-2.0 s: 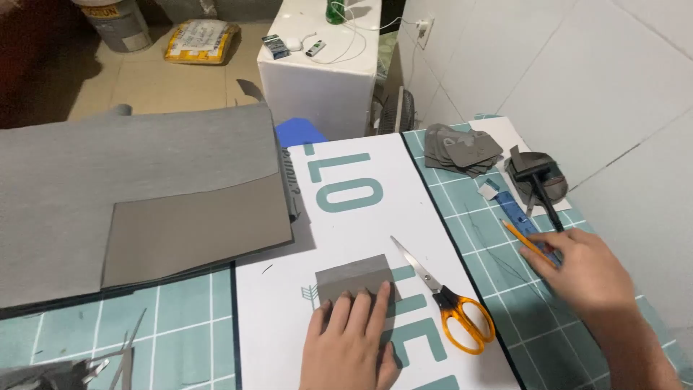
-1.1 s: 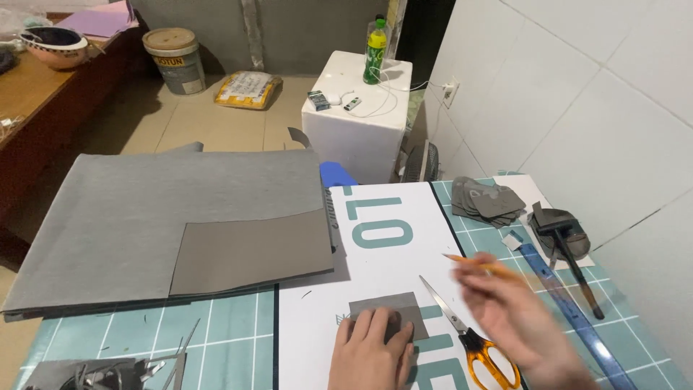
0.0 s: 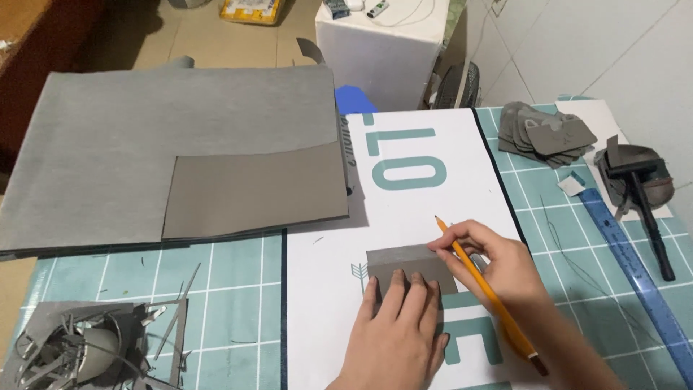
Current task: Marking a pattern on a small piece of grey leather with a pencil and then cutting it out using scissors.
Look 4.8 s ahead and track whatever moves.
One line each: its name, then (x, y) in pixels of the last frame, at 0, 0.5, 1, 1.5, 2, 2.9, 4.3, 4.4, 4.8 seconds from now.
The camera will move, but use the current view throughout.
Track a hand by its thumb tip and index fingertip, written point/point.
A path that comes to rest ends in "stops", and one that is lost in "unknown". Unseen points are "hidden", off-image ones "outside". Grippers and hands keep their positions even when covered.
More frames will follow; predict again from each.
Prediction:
orange pencil: (487, 291) (480, 299) (482, 297) (468, 298) (516, 315) (490, 304) (486, 272) stops
small grey leather piece with wavy line: (412, 281) (413, 281) (414, 280) (413, 282) (441, 300) (428, 269) (409, 281) stops
left hand: (447, 341)/(434, 285) (448, 341)/(434, 284) (444, 342)/(435, 286) (437, 327)/(431, 290) (476, 349)/(444, 284) (409, 275)/(399, 237) (417, 317)/(414, 296) stops
right hand: (440, 255)/(442, 250) (434, 267)/(438, 253) (438, 261)/(439, 251) (430, 276)/(441, 253) (452, 305)/(473, 270) (443, 263)/(444, 254) (400, 249)/(429, 278) stops

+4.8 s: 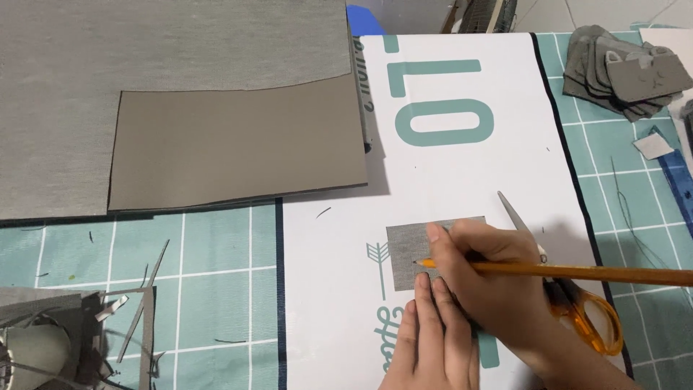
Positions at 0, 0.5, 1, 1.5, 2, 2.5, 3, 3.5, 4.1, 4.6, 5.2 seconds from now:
orange pencil: (565, 272) (563, 269) (562, 274) (566, 278) (570, 272) (572, 267) (608, 291) (562, 318) (571, 313) (574, 316) (590, 316)
left hand: (460, 323)/(455, 295) (460, 325)/(457, 294) (457, 327)/(454, 292) (462, 325)/(453, 293) (465, 328)/(452, 297) (467, 334)/(450, 293) (474, 328)/(464, 302) (462, 320)/(462, 286) (469, 317)/(466, 288) stops
right hand: (435, 229)/(482, 273) (434, 228)/(475, 274) (442, 223)/(474, 276) (454, 228)/(484, 277) (460, 229)/(492, 275) (468, 219)/(488, 273) (474, 232)/(492, 258) (479, 270)/(519, 298) (484, 262)/(523, 294) (491, 264)/(524, 292) (509, 264)/(545, 300)

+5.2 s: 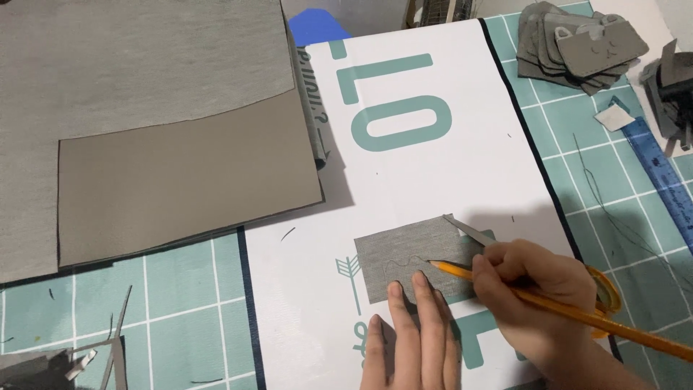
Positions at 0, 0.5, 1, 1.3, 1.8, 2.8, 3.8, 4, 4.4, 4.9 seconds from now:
orange pencil: (559, 308) (565, 304) (572, 306) (577, 308) (621, 270) (584, 299) (584, 294) (586, 294) (595, 291) (603, 288)
orange-handled scissors: (539, 272) (539, 272) (539, 272) (539, 272) (584, 259) (587, 248) stops
left hand: (441, 323)/(435, 295) (441, 325)/(436, 293) (440, 321)/(436, 294) (441, 321)/(437, 295) (445, 329)/(450, 295) (451, 339)/(446, 300) (453, 338)/(448, 304) (455, 338)/(448, 310) (453, 337)/(447, 303) (455, 338)/(448, 300)
right hand: (476, 262)/(515, 295) (484, 253)/(520, 290) (491, 250)/(525, 290) (494, 254)/(534, 293) (559, 207)/(578, 246) (473, 257)/(512, 293) (488, 246)/(522, 287) (491, 246)/(534, 288) (493, 249)/(545, 283) (503, 237)/(540, 281)

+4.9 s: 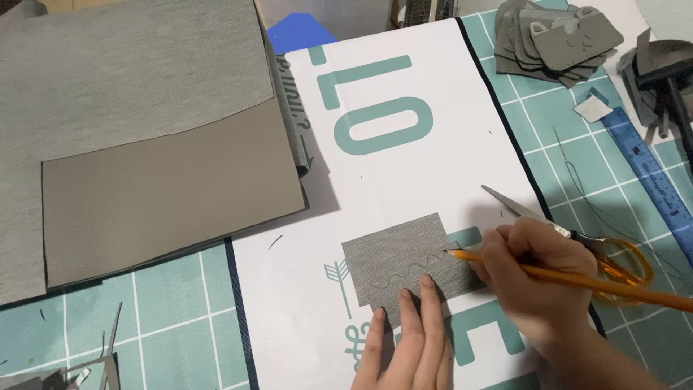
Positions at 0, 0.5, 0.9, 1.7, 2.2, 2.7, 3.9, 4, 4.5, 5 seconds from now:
orange pencil: (583, 281) (590, 287) (593, 287) (632, 270) (487, 286) (467, 256) (457, 254) (455, 251) (465, 254) (465, 247)
small grey leather piece with wavy line: (419, 286) (419, 286) (419, 286) (410, 302) (424, 313) (419, 311) (416, 327) (416, 324) (420, 321) (420, 315)
small plain grey leather piece: (397, 257) (397, 257) (397, 257) (397, 257) (397, 260) (396, 261) (395, 265) (396, 258) (399, 252) (401, 242)
left hand: (442, 338)/(435, 300) (445, 337)/(436, 304) (449, 339)/(434, 298) (428, 343)/(419, 302) (477, 365)/(471, 344) (480, 364)/(457, 347) (474, 363)/(459, 346) (468, 357)/(458, 351) (472, 354)/(459, 358) (467, 353)/(458, 348)
right hand: (486, 235)/(523, 276) (489, 235)/(528, 278) (498, 238)/(530, 283) (530, 213)/(554, 253) (470, 235)/(447, 252) (417, 233)/(438, 227) (405, 264)/(431, 223) (406, 261)/(430, 223) (415, 239)/(459, 220) (431, 211)/(458, 219)

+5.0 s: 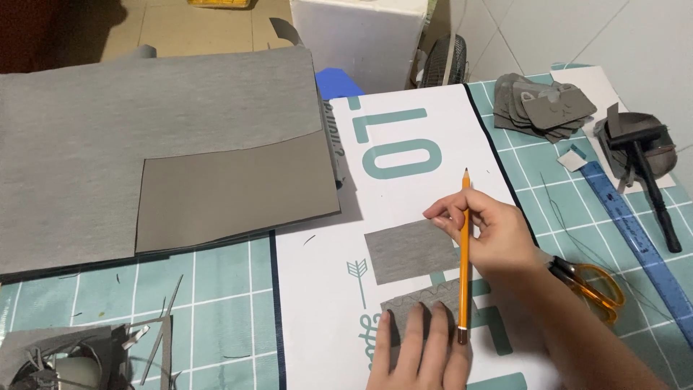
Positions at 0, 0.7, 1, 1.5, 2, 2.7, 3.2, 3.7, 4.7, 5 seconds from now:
orange pencil: (465, 255) (557, 241) (544, 235) (463, 216) (457, 222) (455, 247) (499, 187) (483, 221) (460, 234) (457, 230)
left hand: (462, 341)/(455, 338) (475, 355)/(425, 280) (473, 353)/(418, 280) (468, 353)/(413, 284) (464, 352)/(411, 281) (462, 350)/(412, 284) (459, 353)/(412, 279) (419, 311)/(420, 280) (452, 356)/(416, 278) (462, 355)/(420, 275)
right hand: (438, 224)/(459, 230) (527, 175)/(491, 201) (476, 190)/(463, 202) (379, 213)/(409, 239) (369, 215)/(404, 242) (369, 215)/(387, 215) (443, 159)/(447, 188) (391, 199)/(400, 199) (368, 224)/(403, 246) (366, 224)/(399, 247)

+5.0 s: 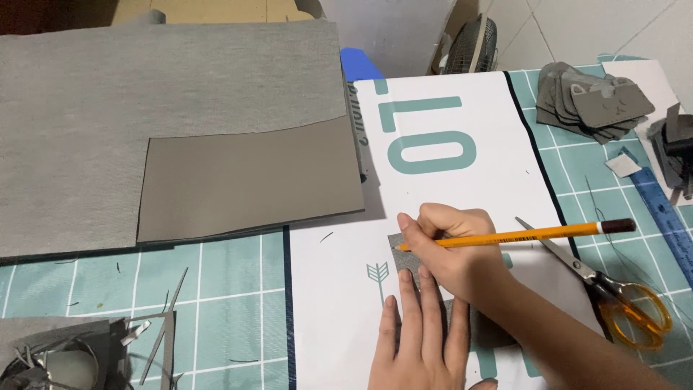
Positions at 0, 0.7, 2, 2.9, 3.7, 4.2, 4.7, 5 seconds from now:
orange pencil: (513, 236) (518, 233) (567, 194) (577, 217) (518, 251) (525, 246) (518, 245) (516, 244)
left hand: (510, 377)/(462, 282) (505, 378)/(461, 288) (509, 370)/(461, 289) (456, 320)/(459, 295) (458, 314)/(461, 292) (506, 376)/(457, 291) stops
right hand: (404, 222)/(441, 250) (410, 208)/(445, 241) (466, 201)/(498, 222) (463, 197)/(473, 229) (431, 221)/(441, 218) (427, 222)/(464, 248) (421, 224)/(459, 252) (420, 225)/(458, 252)

